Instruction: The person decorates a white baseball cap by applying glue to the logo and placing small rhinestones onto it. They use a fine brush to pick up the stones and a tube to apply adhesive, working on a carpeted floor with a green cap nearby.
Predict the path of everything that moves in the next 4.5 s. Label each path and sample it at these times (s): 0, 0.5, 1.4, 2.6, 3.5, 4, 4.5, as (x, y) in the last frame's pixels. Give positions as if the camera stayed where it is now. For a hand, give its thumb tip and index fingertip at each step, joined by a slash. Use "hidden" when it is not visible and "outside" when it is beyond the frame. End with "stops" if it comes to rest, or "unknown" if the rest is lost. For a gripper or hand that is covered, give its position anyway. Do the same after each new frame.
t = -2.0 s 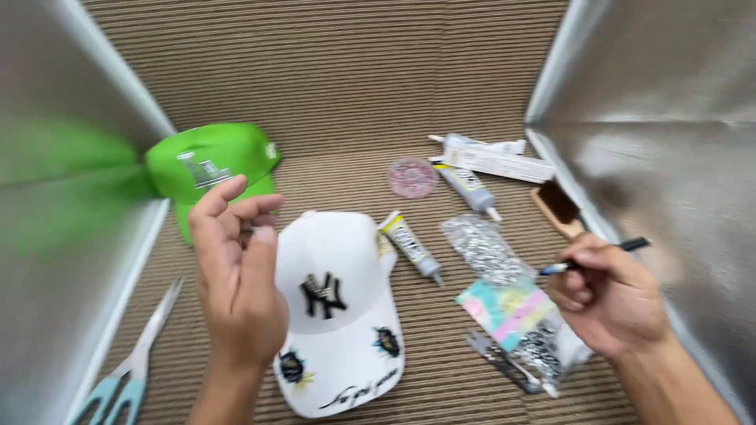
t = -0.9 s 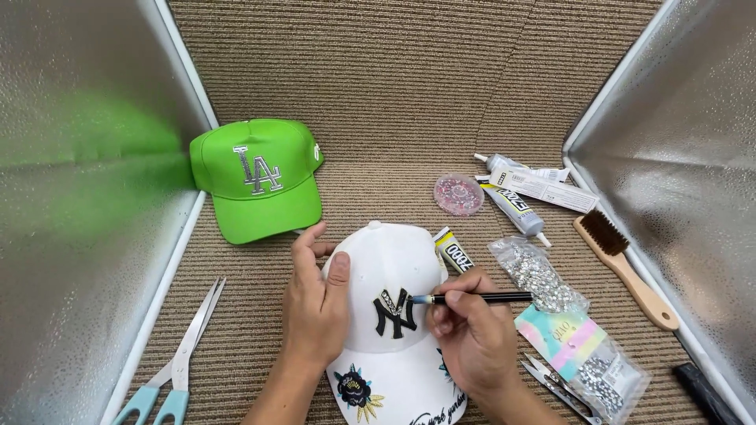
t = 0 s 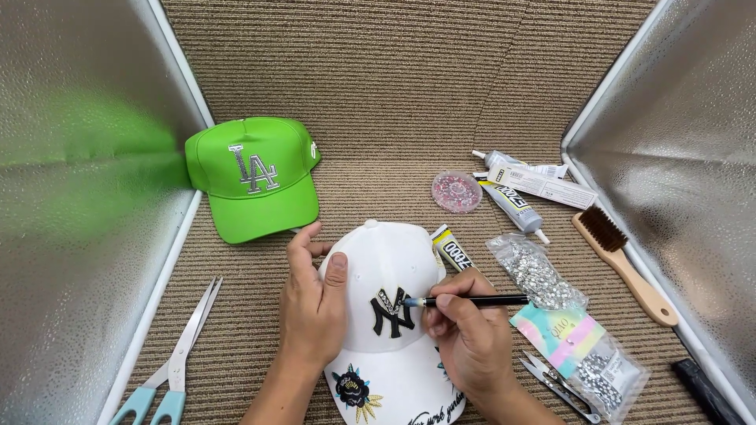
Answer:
black rhinestone picker pen with blue tip: (468, 301) (465, 300) (466, 300) (466, 299) (489, 293) (692, 286) (651, 316)
left hand: (336, 256)/(315, 225) (336, 255)/(314, 224) (337, 256)/(315, 225) (338, 257)/(315, 225) (331, 259)/(313, 226) (330, 271)/(312, 236) (557, 389)/(559, 369)
right hand: (444, 300)/(440, 296) (442, 302)/(440, 296) (442, 300)/(440, 297) (443, 301)/(441, 296) (467, 292)/(465, 289) (657, 290)/(657, 286) (619, 325)/(621, 324)

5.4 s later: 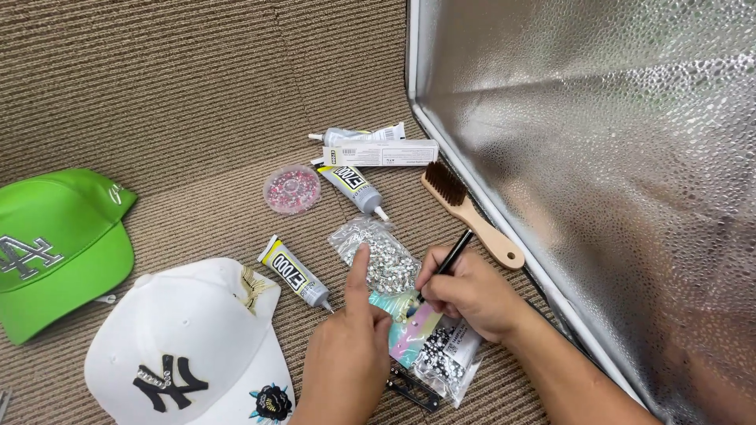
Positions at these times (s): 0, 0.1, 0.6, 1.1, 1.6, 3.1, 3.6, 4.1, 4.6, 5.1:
black rhinestone picker pen with blue tip: (442, 269) (442, 275) (425, 303) (426, 305) (445, 265) (219, 327) (218, 328) (216, 331) stops
rhinestone packet with pastel label: (425, 340) (424, 339) (415, 343) (416, 345) (402, 331) stops
left hand: (382, 326)/(354, 248) (377, 332)/(350, 249) (387, 363)/(354, 260) (389, 364)/(355, 260) (95, 332)/(91, 291) (23, 330)/(22, 284) (20, 331)/(20, 285) (8, 333)/(14, 286) (15, 331)/(10, 287) (9, 334)/(10, 287)
right hand: (431, 294)/(421, 291) (426, 305)/(424, 306) (412, 330)/(410, 332) (414, 331)/(410, 333) (439, 279)/(427, 277) (196, 345)/(190, 338) (192, 350)/(188, 341) (191, 352)/(185, 343) stops

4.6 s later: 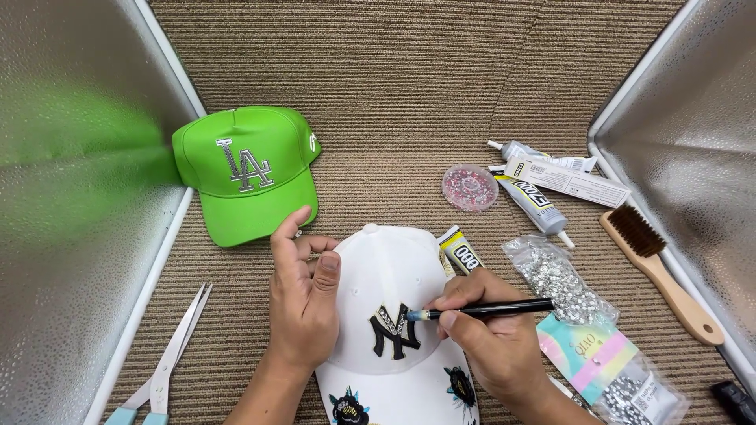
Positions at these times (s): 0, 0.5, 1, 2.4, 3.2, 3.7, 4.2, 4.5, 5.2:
black rhinestone picker pen with blue tip: (481, 311) (481, 311) (478, 314) (743, 288) (725, 347) (727, 364) (733, 358) stops
rhinestone packet with pastel label: (604, 371) (604, 371) (604, 371) (604, 371) (632, 392) (637, 394) (650, 403) (652, 402) (631, 396)
left hand: (330, 252)/(306, 210) (328, 253)/(306, 210) (329, 252)/(305, 210) (321, 268)/(298, 207) (633, 382)/(655, 325) (621, 357)/(644, 291) (647, 374)/(694, 313) (638, 376)/(675, 293) (620, 367)/(617, 267)
right hand: (446, 320)/(445, 310) (450, 323)/(446, 311) (444, 326)/(441, 317) (686, 299)/(683, 280) (691, 345)/(687, 342) (692, 368)/(691, 364) (698, 359)/(697, 357) stops

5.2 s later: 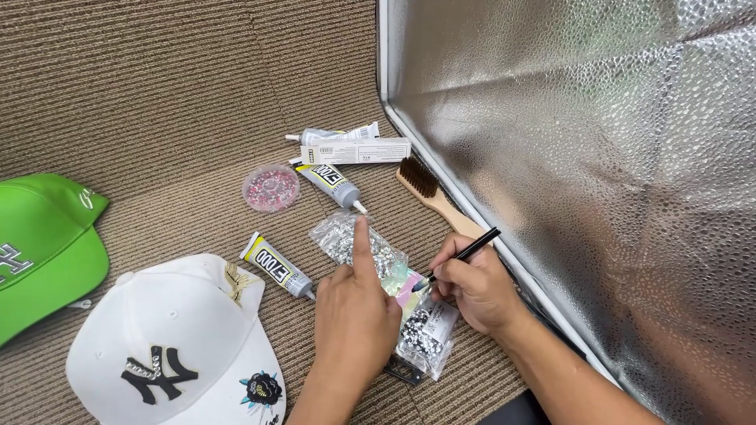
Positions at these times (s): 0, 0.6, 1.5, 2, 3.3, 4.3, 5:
black rhinestone picker pen with blue tip: (457, 260) (447, 265) (451, 261) (447, 265) (447, 264) (430, 278) (433, 278)
left hand: (389, 301)/(353, 220) (374, 294)/(346, 223) (384, 299)/(367, 222) (372, 297)/(368, 220) (380, 286)/(380, 219) (385, 291)/(370, 215) (379, 295)/(376, 218)
right hand: (439, 271)/(436, 269) (427, 277)/(424, 274) (433, 275)/(428, 269) (427, 278)/(423, 274) (426, 277)/(422, 276) (412, 294)/(406, 290) (418, 294)/(411, 291)

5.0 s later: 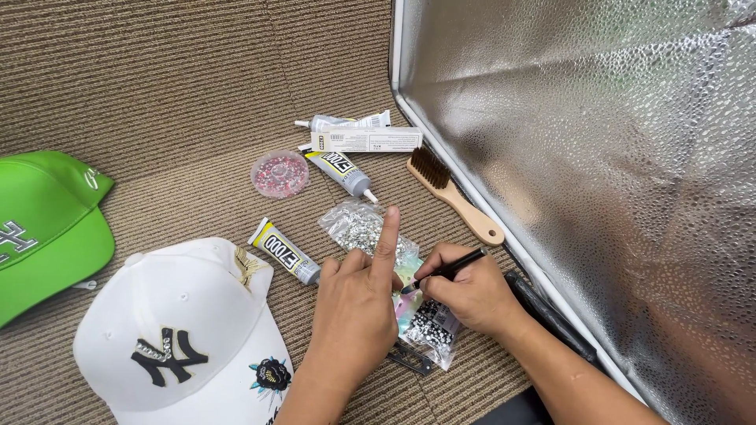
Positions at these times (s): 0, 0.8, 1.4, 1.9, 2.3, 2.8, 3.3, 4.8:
black rhinestone picker pen with blue tip: (443, 272) (442, 274) (445, 268) (467, 231) (278, 264) (220, 288) (212, 298) (206, 300)
rhinestone packet with pastel label: (418, 311) (419, 313) (401, 303) stops
left hand: (388, 288)/(388, 209) (382, 293)/(387, 211) (370, 279)/(358, 188) outside outside outside outside outside
right hand: (427, 288)/(420, 284) (426, 290)/(419, 286) (428, 281)/(419, 278) (457, 231)/(445, 229) (268, 265)/(259, 269) (205, 305)/(192, 295) (186, 317)/(182, 308) (179, 320)/(177, 308)

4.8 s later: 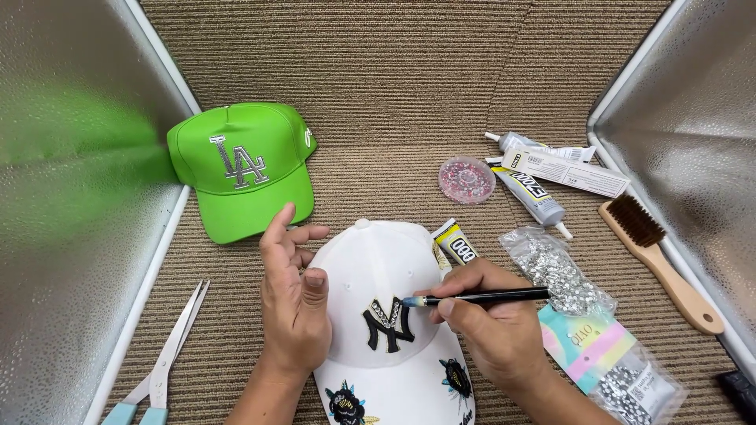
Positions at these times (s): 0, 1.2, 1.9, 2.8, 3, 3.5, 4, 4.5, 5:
right hand: (445, 308)/(441, 295) (437, 311)/(436, 301) (449, 301)/(442, 290) (441, 307)/(429, 297) (437, 307)/(426, 298) (439, 308)/(429, 297) (439, 308)/(431, 300) (443, 307)/(434, 298) (447, 304)/(437, 294)

